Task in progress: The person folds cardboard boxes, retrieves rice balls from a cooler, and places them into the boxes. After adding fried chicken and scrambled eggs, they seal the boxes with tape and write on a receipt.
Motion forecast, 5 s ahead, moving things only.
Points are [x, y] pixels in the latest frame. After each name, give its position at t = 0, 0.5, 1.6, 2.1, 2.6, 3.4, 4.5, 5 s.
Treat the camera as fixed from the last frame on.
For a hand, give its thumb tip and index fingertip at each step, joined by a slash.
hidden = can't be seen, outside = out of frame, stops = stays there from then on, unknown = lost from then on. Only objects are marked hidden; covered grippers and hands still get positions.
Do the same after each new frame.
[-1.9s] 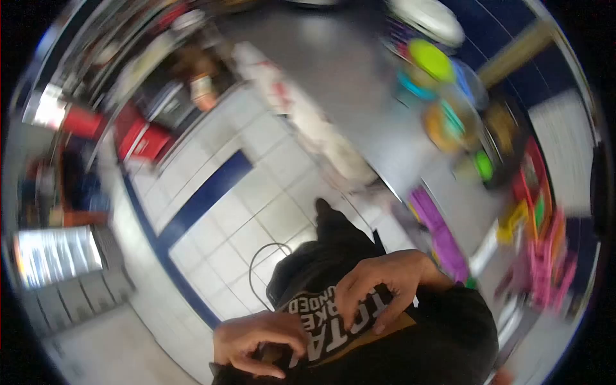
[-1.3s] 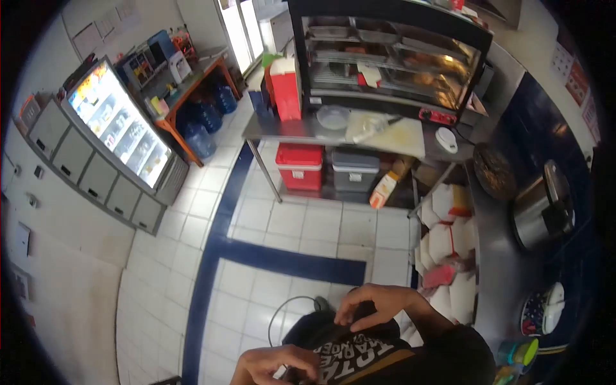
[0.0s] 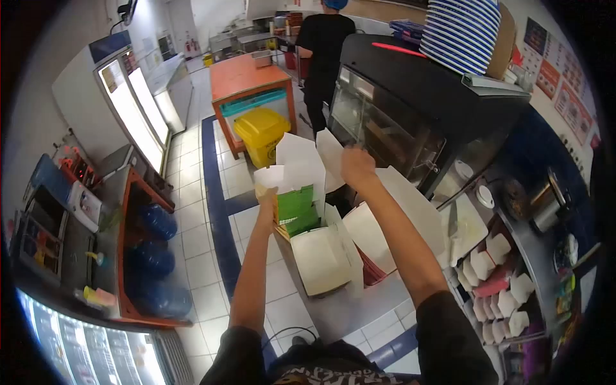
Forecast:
red and green cardboard takeaway box: [332, 162] [320, 129] [286, 68] [258, 66] [241, 136] [266, 168] [271, 172] [247, 157]
stack of green and yellow takeaway boxes: [293, 197] [290, 179] [297, 165] [322, 157] stops
left hand: [276, 187]/[277, 190] [266, 178]/[269, 180] [278, 159]/[290, 163] [251, 152]/[272, 160] [235, 182]/[251, 188] [284, 165]/[289, 168] [266, 164]/[272, 157] [227, 169]/[225, 150]
right hand: [347, 160]/[349, 155] [337, 140]/[340, 138] [310, 55]/[311, 46] [284, 43]/[283, 32] [273, 140]/[275, 130] [276, 183]/[275, 169] [283, 174]/[286, 177] [273, 182]/[287, 168]

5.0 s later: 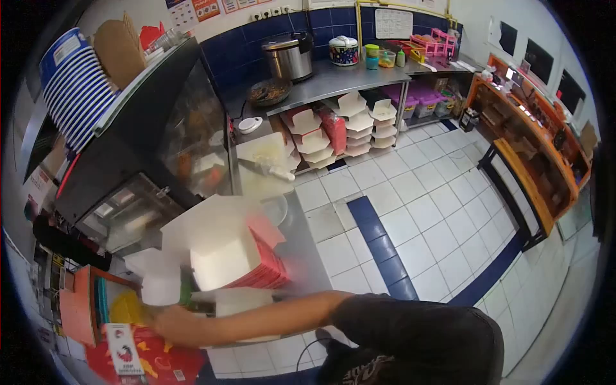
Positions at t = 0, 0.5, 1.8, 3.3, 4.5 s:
red and green cardboard takeaway box: [144, 356] [360, 151] [314, 69] hidden hidden
red cooler with hinged lid: hidden hidden [324, 119] [304, 284] [292, 295]
left hand: [156, 374]/[140, 369] [394, 221]/[381, 208] [306, 68]/[308, 69] [280, 269]/[271, 275] [306, 342]/[308, 351]
right hand: [171, 340]/[161, 325] [408, 205]/[409, 151] [337, 65]/[336, 66] [267, 219]/[259, 214] [279, 251]/[273, 253]

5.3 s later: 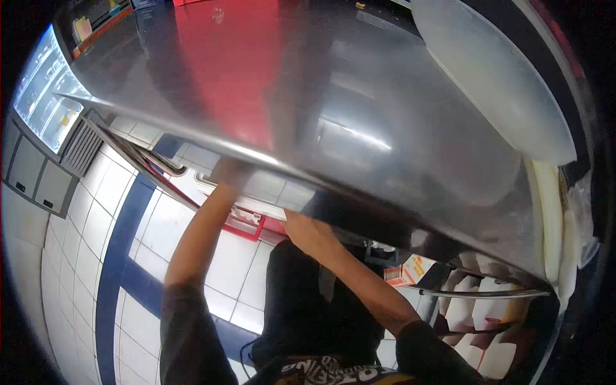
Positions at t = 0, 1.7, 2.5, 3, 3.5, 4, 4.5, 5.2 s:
red cooler with hinged lid: [252, 214] [277, 201] [282, 206] stops
paper-wrapped rice ball: hidden hidden [232, 153] [245, 160] [386, 158] [379, 160] [372, 163] [372, 163]
left hand: [260, 186]/[265, 156] [249, 162]/[237, 139] [236, 161]/[224, 146] [257, 156]/[245, 140] [352, 191]/[365, 170] [242, 177]/[247, 160] [253, 195]/[255, 173] [278, 159]/[273, 148]
right hand: [281, 226]/[289, 214] [269, 147]/[268, 148] [272, 208]/[273, 204] [326, 156]/[316, 135] [416, 184]/[415, 162] [281, 179]/[271, 162] [278, 131]/[283, 114] [283, 149]/[291, 126]

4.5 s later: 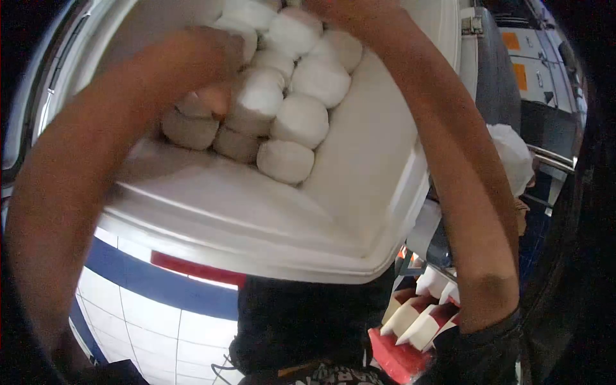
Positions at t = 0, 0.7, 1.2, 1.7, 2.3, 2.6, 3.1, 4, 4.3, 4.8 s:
red cooler with hinged lid: [265, 135] [265, 135] [265, 135] [265, 135] [265, 135] [265, 135] [265, 135] [191, 142] [208, 113] [235, 220]
paper-wrapped rice ball: hidden outside [296, 13] [366, 58] [483, 202] [492, 250] [493, 252] hidden hidden hidden
paper-wrapped rice ball: hidden hidden [367, 24] [454, 105] [517, 230] [501, 230] [506, 273] hidden hidden hidden
paper-wrapped rice ball: hidden hidden hidden hidden hidden hidden hidden hidden outside [433, 363]
left hand: [206, 114]/[216, 59] [282, 33]/[270, 9] [272, 28]/[260, 13] unknown
right hand: outside [300, 13]/outside [346, 9]/outside unknown

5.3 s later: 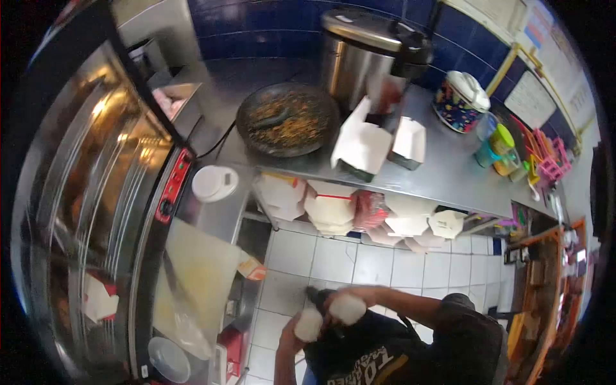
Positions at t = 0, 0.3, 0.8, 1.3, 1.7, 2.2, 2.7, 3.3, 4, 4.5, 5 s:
paper-wrapped rice ball: [308, 324] [372, 181] [358, 156] hidden hidden hidden hidden hidden hidden hidden hidden
paper-wrapped rice ball: [346, 308] [424, 161] [410, 145] hidden hidden hidden hidden hidden hidden hidden hidden
sliding glass door of food warmer: [111, 154] [111, 154] [111, 154] [111, 154] [111, 154] [111, 154] [111, 154] [111, 154] [88, 193] [75, 318] [75, 318]
left hand: [297, 314]/[307, 311] [375, 191]/[372, 167] [363, 182]/[361, 167] [174, 344]/[163, 343] [174, 320]/[171, 319] [164, 315]/[159, 316] [168, 284]/[159, 285] [192, 254]/[190, 260] [198, 279]/[196, 281] [204, 275]/[202, 277] [201, 279]/[198, 280]
right hand: [343, 301]/[327, 303] [418, 162]/[414, 157] [415, 148]/[413, 143] [211, 290]/[205, 292] [197, 333]/[193, 336] [172, 293]/[160, 286] [158, 260]/[152, 273] [127, 210]/[120, 235] [133, 136]/[131, 120] [141, 155]/[143, 154] [104, 204]/[117, 184]

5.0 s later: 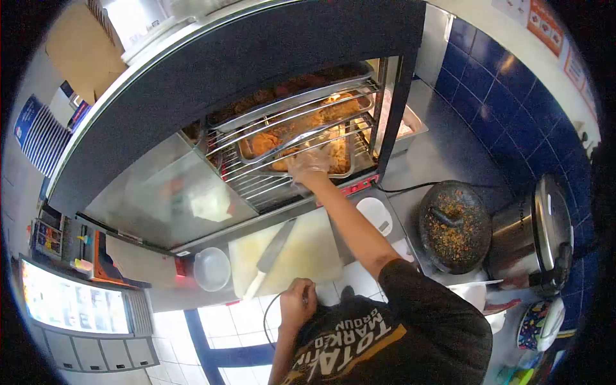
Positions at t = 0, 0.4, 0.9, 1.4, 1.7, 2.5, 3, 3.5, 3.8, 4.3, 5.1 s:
piece of fried chicken: hidden hidden hidden [364, 173] [437, 193] [459, 199] stops
piece of fried chicken: [338, 154] [338, 154] [332, 141] [378, 160] [428, 209] [469, 228] stops
dark stone pestle: [448, 217] [448, 217] [448, 217] [448, 217] [448, 217] [444, 214] [450, 256] [480, 220] [487, 215] [457, 214] [488, 209]
left hand: [312, 286]/[310, 286] [285, 286]/[283, 287] [273, 287]/[270, 287] [296, 282]/[295, 282] [335, 278]/[335, 278] [360, 272]/[359, 272] [357, 272]/[357, 272] [346, 270]/[345, 270] [351, 264]/[352, 265] [359, 264]/[357, 264] [362, 268]/[361, 268]
right hand: [287, 160]/[309, 152] [294, 156]/[308, 147] [318, 155]/[329, 145] [374, 177]/[382, 165] [436, 203]/[441, 204] [443, 221]/[444, 212] [456, 246]/[472, 242] [475, 219]/[484, 221] [476, 222]/[486, 217] [457, 202]/[466, 195] [478, 210]/[484, 213]

